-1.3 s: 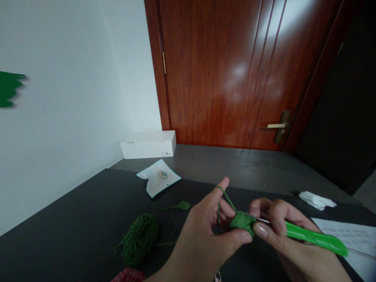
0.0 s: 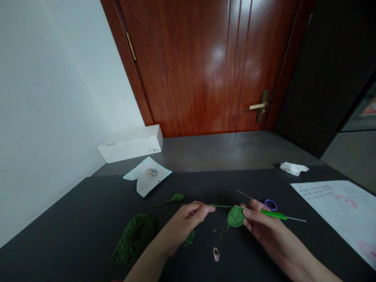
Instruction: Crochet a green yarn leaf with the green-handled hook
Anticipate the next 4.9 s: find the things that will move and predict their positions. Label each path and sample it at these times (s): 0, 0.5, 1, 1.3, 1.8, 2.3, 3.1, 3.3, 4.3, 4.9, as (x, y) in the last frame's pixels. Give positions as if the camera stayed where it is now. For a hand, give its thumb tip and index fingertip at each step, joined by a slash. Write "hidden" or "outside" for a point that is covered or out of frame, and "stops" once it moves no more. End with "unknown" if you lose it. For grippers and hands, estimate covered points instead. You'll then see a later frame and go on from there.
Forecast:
green-handled crochet hook: (274, 215) (264, 217) (263, 213) (264, 213) (266, 213) (266, 219) (265, 214) (264, 214) (261, 215) (260, 215)
large green crocheted leaf: (236, 217) (233, 235) (235, 232) (235, 234) (235, 234) (234, 240) (238, 243) stops
left hand: (208, 204)/(216, 207) (207, 213)/(207, 197) (228, 242)/(226, 214) (229, 246)/(226, 215) (233, 246)/(226, 213) (232, 239)/(222, 208) (237, 248)/(226, 211) (238, 251)/(226, 211) (239, 256)/(223, 209) (240, 257)/(222, 208)
right hand: (244, 209)/(254, 209) (240, 223)/(248, 218) (240, 221)/(247, 214) (241, 223)/(248, 216) (241, 225)/(252, 221) (238, 229)/(252, 229) (246, 200)/(246, 221) (246, 200)/(244, 220) (242, 204)/(242, 217) (242, 205)/(243, 219)

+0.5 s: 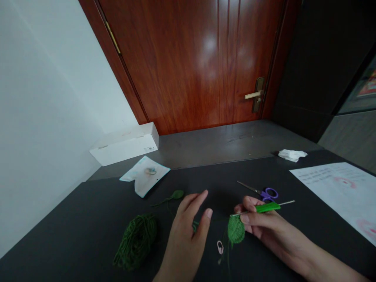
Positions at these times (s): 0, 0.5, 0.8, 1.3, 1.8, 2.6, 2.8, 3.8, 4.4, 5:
large green crocheted leaf: (236, 230) (238, 225) (238, 228) (238, 228) (237, 234) (241, 237) (243, 238) (242, 237) stops
left hand: (208, 209)/(207, 193) (231, 237)/(227, 208) (233, 241)/(227, 208) (237, 241)/(227, 207) (235, 233)/(223, 202) (241, 242)/(227, 204) (242, 245)/(227, 205) (243, 249)/(224, 203) (244, 251)/(223, 202) (235, 234)/(224, 203)
right hand: (242, 217)/(250, 210) (242, 214)/(249, 206) (243, 216)/(250, 208) (243, 218)/(255, 213) (241, 223)/(255, 221) (247, 191)/(248, 213) (248, 192)/(247, 213) (244, 196)/(244, 209) (243, 197)/(246, 211) (242, 219)/(247, 214)

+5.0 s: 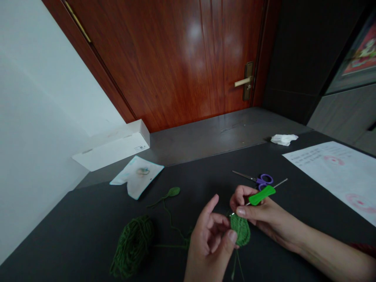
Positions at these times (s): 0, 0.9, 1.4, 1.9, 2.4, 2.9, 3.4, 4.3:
green-handled crochet hook: (262, 196) (262, 194) (264, 195) (265, 200) (265, 199) (262, 204) (254, 192) (246, 194)
large green crocheted leaf: (240, 230) (241, 226) (242, 227) (239, 232) (235, 232) (230, 230) (236, 233) (238, 233)
left hand: (232, 229)/(219, 198) (239, 239)/(224, 201) (239, 239)/(224, 201) (238, 237)/(224, 202) (235, 231)/(222, 199) (230, 227)/(216, 197) (234, 229)/(228, 208) (233, 223)/(235, 226)
right hand: (238, 213)/(243, 207) (237, 209)/(244, 205) (240, 211)/(247, 206) (237, 218)/(244, 212) (239, 200)/(240, 214) (232, 223)/(238, 217) (232, 218)/(238, 215) (226, 208)/(221, 208)

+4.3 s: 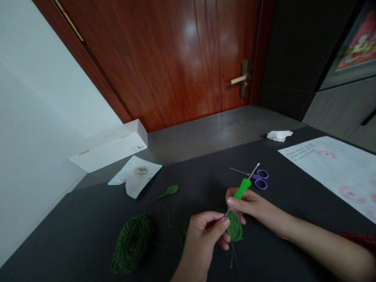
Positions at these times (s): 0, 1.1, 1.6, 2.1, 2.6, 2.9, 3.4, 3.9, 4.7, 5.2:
green-handled crochet hook: (242, 190) (218, 179) (225, 182) (234, 187) (224, 181) (228, 182) (229, 183) (224, 181) (229, 183) (225, 181)
large green crocheted leaf: (234, 226) (223, 211) (227, 214) (230, 218) (225, 212) (229, 216) (229, 215) (225, 212) stops
left hand: (230, 217)/(232, 221) (217, 208)/(221, 210) (222, 212)/(225, 216) (225, 215)/(228, 217) (221, 209)/(225, 212) (223, 212)/(227, 218) (223, 213)/(226, 216) (219, 209)/(224, 215) stops
right hand: (223, 203)/(218, 204) (223, 202)/(223, 211) (224, 203)/(227, 206) (224, 203)/(226, 210) (226, 206)/(223, 208) (226, 207)/(224, 207) (225, 205)/(224, 208) (226, 200)/(228, 210) stops

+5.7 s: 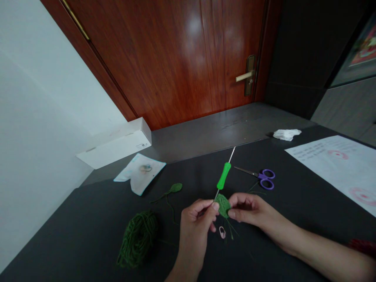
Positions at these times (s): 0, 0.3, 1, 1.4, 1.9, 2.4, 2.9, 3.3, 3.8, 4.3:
green-handled crochet hook: (224, 176) (248, 197) (255, 206) (258, 203) (262, 202) (267, 207) (266, 226) (269, 224) (275, 221) (282, 243)
large green crocheted leaf: (223, 206) (233, 224) (228, 228) (230, 225) (241, 233) (235, 232) (228, 237) (228, 245) (227, 249) (229, 264)
left hand: (219, 203)/(222, 208) (228, 216)/(233, 222) (227, 218)/(228, 222) (201, 197)/(204, 186) (185, 191)/(216, 184) unknown
right hand: (228, 209)/(229, 211) (235, 200)/(228, 191) (234, 220)/(239, 214) (236, 218)/(242, 212) (245, 219)/(249, 212) (241, 219)/(249, 217) (235, 229)/(243, 230) (255, 213)/(246, 234) (264, 213)/(249, 229) (281, 261)/(252, 258)

